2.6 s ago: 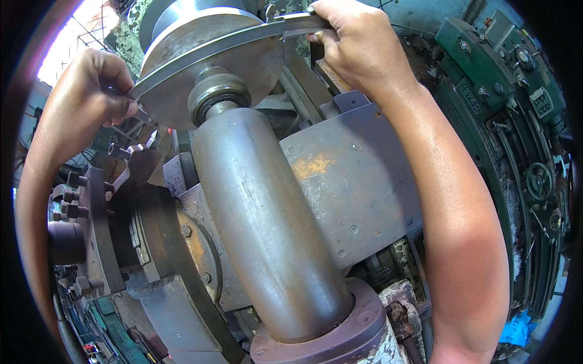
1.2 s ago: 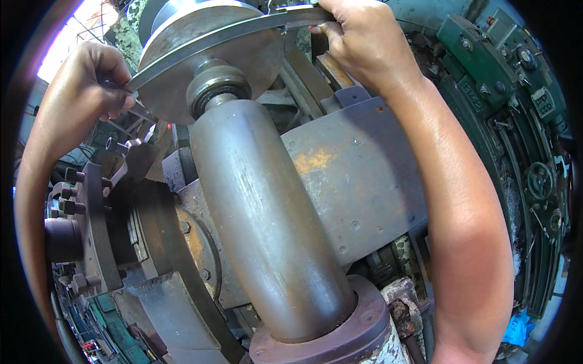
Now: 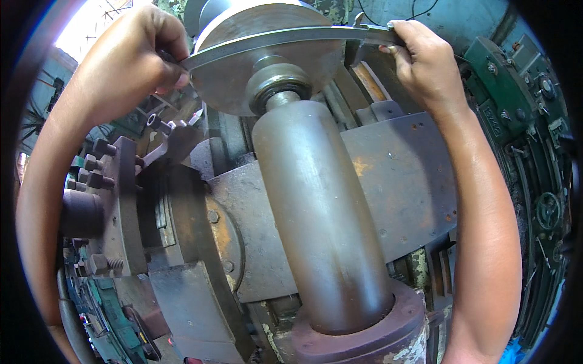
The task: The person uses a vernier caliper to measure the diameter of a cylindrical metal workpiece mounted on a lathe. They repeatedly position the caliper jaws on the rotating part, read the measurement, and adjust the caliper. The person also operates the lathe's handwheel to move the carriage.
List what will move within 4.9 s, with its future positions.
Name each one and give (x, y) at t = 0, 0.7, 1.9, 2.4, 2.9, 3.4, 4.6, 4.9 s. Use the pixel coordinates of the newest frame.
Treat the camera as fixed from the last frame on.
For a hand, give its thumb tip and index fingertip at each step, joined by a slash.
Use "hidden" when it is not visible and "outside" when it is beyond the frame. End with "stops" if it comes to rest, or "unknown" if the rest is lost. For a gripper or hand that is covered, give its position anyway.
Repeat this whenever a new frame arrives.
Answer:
right hand: (387, 42)/(389, 23) (374, 32)/(370, 23) (368, 30)/(366, 21) (368, 28)/(366, 21) (372, 28)/(369, 25) (373, 37)/(374, 34) stops

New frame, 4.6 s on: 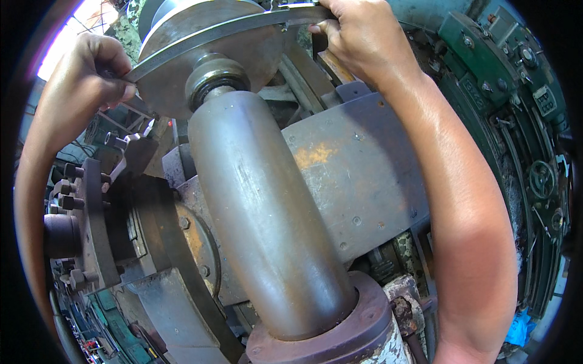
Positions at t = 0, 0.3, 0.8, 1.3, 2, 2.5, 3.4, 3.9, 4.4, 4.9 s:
steel vernier caliper: (230, 27) (233, 28) (232, 28) (233, 29) (232, 29) (233, 28) (228, 19) (210, 17) (211, 25) (210, 25)
left hand: (124, 92)/(124, 77) (127, 91)/(125, 77) (127, 90)/(126, 80) (127, 90)/(127, 77) (126, 89)/(127, 76) (126, 89)/(127, 75) (112, 95)/(113, 74) (81, 111)/(76, 83) (79, 119)/(76, 81) (81, 108)/(75, 82)
right hand: (325, 14)/(323, 11) (325, 18)/(323, 14) (326, 20)/(325, 14) (326, 19)/(324, 15) (328, 18)/(324, 14) (327, 19)/(325, 14) (336, 22)/(339, 6) (400, 63)/(396, 24) (388, 66)/(393, 22) (390, 72)/(386, 29)

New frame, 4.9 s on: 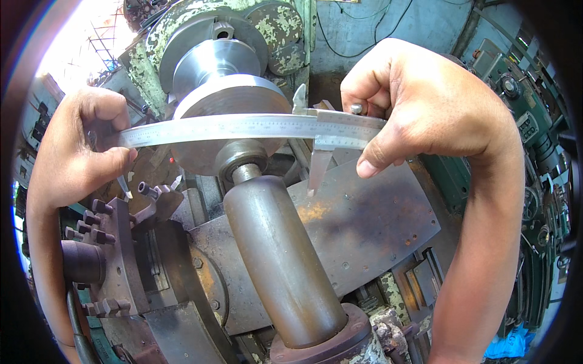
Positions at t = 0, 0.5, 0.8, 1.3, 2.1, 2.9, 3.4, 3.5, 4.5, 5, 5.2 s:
steel vernier caliper: (255, 126) (253, 129) (253, 128) (252, 127) (253, 126) (232, 94) hidden hidden hidden hidden hidden
left hand: (118, 152)/(112, 124) (116, 158)/(108, 124) (116, 156)/(107, 124) (118, 152)/(107, 128) (121, 149)/(105, 137) (131, 132)/(123, 120) unknown
right hand: (373, 174)/(374, 141) (371, 174)/(378, 142) (369, 173)/(380, 139) (367, 172)/(378, 137) (365, 170)/(381, 135) (385, 126)/(386, 86) unknown

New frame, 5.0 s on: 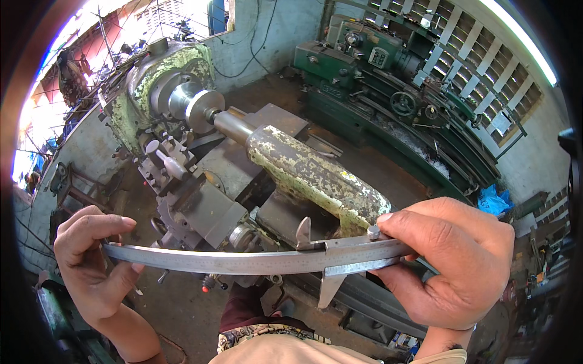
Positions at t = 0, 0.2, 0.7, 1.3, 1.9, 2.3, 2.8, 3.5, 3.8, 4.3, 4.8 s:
steel vernier caliper: (264, 263) (265, 272) (279, 292) (287, 306) (316, 321) (353, 353) outside outside outside outside outside
left hand: (141, 264)/(123, 221) (140, 268)/(123, 226) (144, 279)/(122, 236) (147, 290)/(125, 243) (180, 299)/(158, 246) (198, 304)/(174, 234) (164, 303)/(151, 235) (172, 293)/(163, 228) (177, 299)/(167, 233) (186, 315)/(176, 248) (204, 333)/(189, 264)
right hand: (365, 254)/(385, 219) (368, 263)/(387, 231) (383, 276)/(409, 250) (392, 289)/(422, 267) (419, 312)/(451, 291) (434, 360)/(474, 347) outside outside outside outside outside

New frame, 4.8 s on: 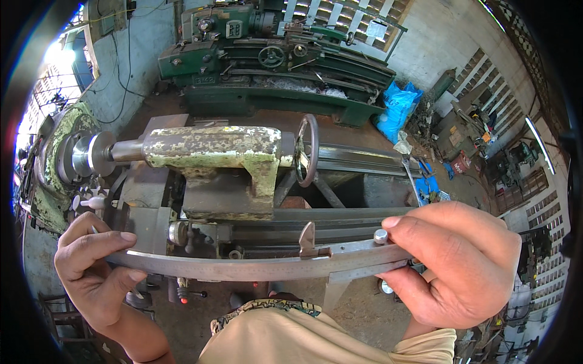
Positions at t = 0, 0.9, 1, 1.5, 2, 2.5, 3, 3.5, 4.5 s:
steel vernier caliper: (264, 270) (278, 276) (278, 276) (279, 281) (289, 283) (302, 282) (300, 281) (297, 277) (293, 273)
left hand: (152, 287)/(118, 234) (161, 292)/(127, 237) (161, 292)/(127, 237) (162, 295)/(127, 237) (170, 298)/(135, 240) (186, 294)/(150, 237) (181, 292)/(148, 235) (174, 276)/(147, 222) (172, 273)/(146, 218)
right hand: (368, 265)/(392, 221) (383, 272)/(408, 230) (383, 272)/(408, 230) (386, 276)/(412, 237) (396, 275)/(420, 241) (406, 273)/(429, 241) (407, 274)/(430, 241) (396, 279)/(428, 247) (389, 277)/(424, 244)

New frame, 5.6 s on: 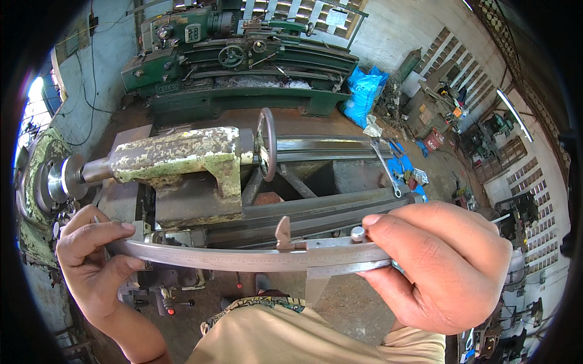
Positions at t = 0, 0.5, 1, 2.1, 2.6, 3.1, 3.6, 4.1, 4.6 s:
steel vernier caliper: (255, 260) (265, 264) (257, 271) (250, 264) (226, 252) (191, 292) (125, 255) (128, 264) (128, 264)
dark control lever with red knob: (239, 280) (239, 280) (239, 280) (239, 280) (242, 275) (242, 274) (243, 273) (250, 281) hidden
left hand: (145, 273)/(120, 225) (142, 269)/(120, 225) (140, 271)/(118, 228) (140, 259)/(122, 220) (218, 279)/(158, 210) (203, 304)/(194, 283) (140, 277)/(142, 274) (128, 308)/(122, 299) (118, 295)/(116, 305)
right hand: (357, 255)/(373, 219) (353, 259)/(372, 224) (350, 265)/(366, 233) (338, 271)/(355, 226) (274, 258)/(270, 239) (186, 269)/(193, 262) (241, 280)/(249, 269) (238, 296)/(252, 277) (222, 328)/(227, 320)

